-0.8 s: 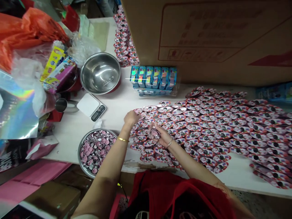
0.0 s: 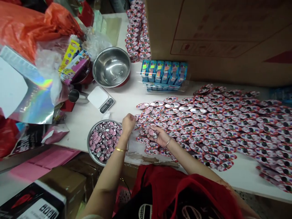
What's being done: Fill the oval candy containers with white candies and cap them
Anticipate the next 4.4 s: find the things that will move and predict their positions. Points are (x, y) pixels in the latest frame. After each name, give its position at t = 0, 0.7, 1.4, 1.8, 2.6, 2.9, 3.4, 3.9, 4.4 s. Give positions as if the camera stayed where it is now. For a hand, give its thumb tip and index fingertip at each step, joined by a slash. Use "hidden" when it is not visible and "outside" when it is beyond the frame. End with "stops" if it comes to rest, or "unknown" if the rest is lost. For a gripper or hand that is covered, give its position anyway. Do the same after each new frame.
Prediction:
handful of round pink and silver caps: (153, 134) (154, 134) (157, 132) (157, 133) (153, 140) (153, 140) (154, 145) stops
left hand: (136, 117)/(135, 119) (146, 125)/(145, 121) (143, 118)/(142, 119) (145, 117)/(141, 119) (134, 126)/(134, 124) (136, 125)/(134, 124) (137, 126)/(134, 123) (135, 127)/(135, 124) (137, 131)/(140, 131)
right hand: (151, 127)/(149, 128) (153, 127)/(151, 125) (155, 127)/(154, 126) (156, 126)/(154, 126) (150, 132)/(150, 134) (151, 134)/(150, 134) (151, 138)/(153, 138) stops

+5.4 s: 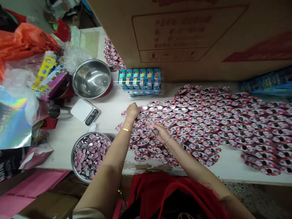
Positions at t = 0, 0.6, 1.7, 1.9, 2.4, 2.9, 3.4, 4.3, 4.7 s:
handful of round pink and silver caps: (154, 130) (154, 130) (156, 135) (152, 137) (153, 135) (153, 140) (147, 146) (147, 150) (147, 152)
left hand: (141, 108)/(137, 107) (150, 125)/(150, 124) (154, 130)/(153, 129) (151, 133)/(151, 130) (141, 122)/(138, 123) (149, 136)/(151, 131) (138, 135)/(138, 137) (143, 147)/(143, 147) (135, 138)/(131, 141)
right hand: (152, 124)/(151, 124) (152, 123)/(151, 120) (154, 124)/(155, 127) (151, 126)/(152, 129) (153, 125)/(150, 128) (152, 129)/(151, 134) (145, 138)/(144, 142) (143, 142)/(141, 146) (146, 142)/(141, 144)

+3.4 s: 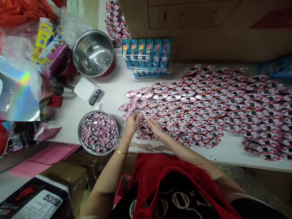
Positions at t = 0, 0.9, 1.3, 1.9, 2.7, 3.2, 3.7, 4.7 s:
handful of round pink and silver caps: (149, 125) (148, 129) (148, 131) hidden hidden hidden hidden hidden
left hand: (140, 116)/(141, 118) (145, 127)/(145, 127) (137, 119)/(134, 121) (145, 135)/(145, 136) (134, 126)/(126, 123) (135, 126)/(125, 122) (145, 143)/(146, 142) (133, 154)/(133, 152)
right hand: (147, 117)/(146, 122) (145, 121)/(143, 126) (148, 121)/(142, 124) (145, 125)/(141, 123) (139, 133)/(135, 126) (137, 129)/(138, 123) (148, 137)/(146, 134) (113, 144)/(107, 135)

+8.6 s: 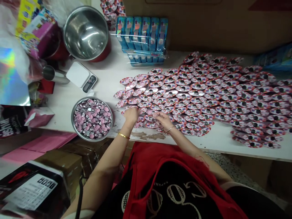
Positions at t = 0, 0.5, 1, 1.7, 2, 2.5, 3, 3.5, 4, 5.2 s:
handful of round pink and silver caps: (158, 122) (162, 121) (162, 116) (159, 113) (161, 110) (148, 107) (157, 101) (164, 101) (164, 99) (168, 91)
left hand: (141, 110)/(137, 113) (146, 109)/(147, 108) (144, 103)/(139, 99) (155, 109)/(154, 109) (146, 99)/(147, 98) (145, 97)/(136, 83) (153, 99)/(151, 98) (151, 91)/(147, 92) (160, 96)/(161, 93) (156, 77)/(156, 77)
right hand: (153, 116)/(154, 116) (159, 114)/(161, 114) (159, 108)/(160, 109) (157, 104)/(157, 105) (159, 102)/(157, 103) (148, 105)/(145, 97) (153, 97)/(153, 99) (164, 92)/(160, 93) (165, 87)/(161, 95) (172, 79)/(168, 86)

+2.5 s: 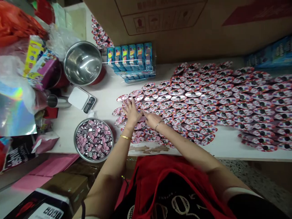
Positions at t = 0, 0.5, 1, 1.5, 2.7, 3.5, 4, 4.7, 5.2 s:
handful of round pink and silver caps: (147, 120) (154, 115) (161, 115) (160, 113) (163, 104) (164, 103) (165, 102) (170, 103) (178, 94)
left hand: (143, 110)/(133, 98) (150, 112)/(149, 112) (148, 104)/(144, 106) (157, 109)/(157, 106) (150, 91)/(150, 91) (161, 99)/(159, 97) (146, 84)/(143, 83) (167, 94)/(166, 95) (161, 84)/(156, 81)
right hand: (147, 119)/(143, 111) (150, 111)/(151, 113) (159, 106)/(156, 107) (159, 101)/(157, 108) (165, 92)/(163, 99) (166, 92)/(163, 100) (169, 89)/(163, 99) (175, 89)/(168, 101) (183, 83)/(172, 92)

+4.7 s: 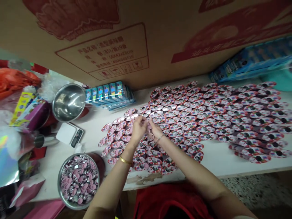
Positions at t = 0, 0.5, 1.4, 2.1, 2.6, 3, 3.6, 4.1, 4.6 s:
handful of round pink and silver caps: (150, 129) (155, 119) (161, 125) (164, 125) hidden hidden hidden hidden hidden
left hand: (146, 120)/(146, 121) (143, 109)/(138, 107) (144, 113)/(142, 114) (162, 123)/(157, 125) (146, 120)/(142, 121) unknown
right hand: (151, 116)/(148, 126) (157, 109)/(150, 117) (163, 111)/(157, 117) (170, 110)/(162, 112) (150, 126)/(148, 120) (150, 128)/(147, 121) (157, 163)/(154, 155) (151, 175)/(144, 167) (148, 176)/(144, 167)

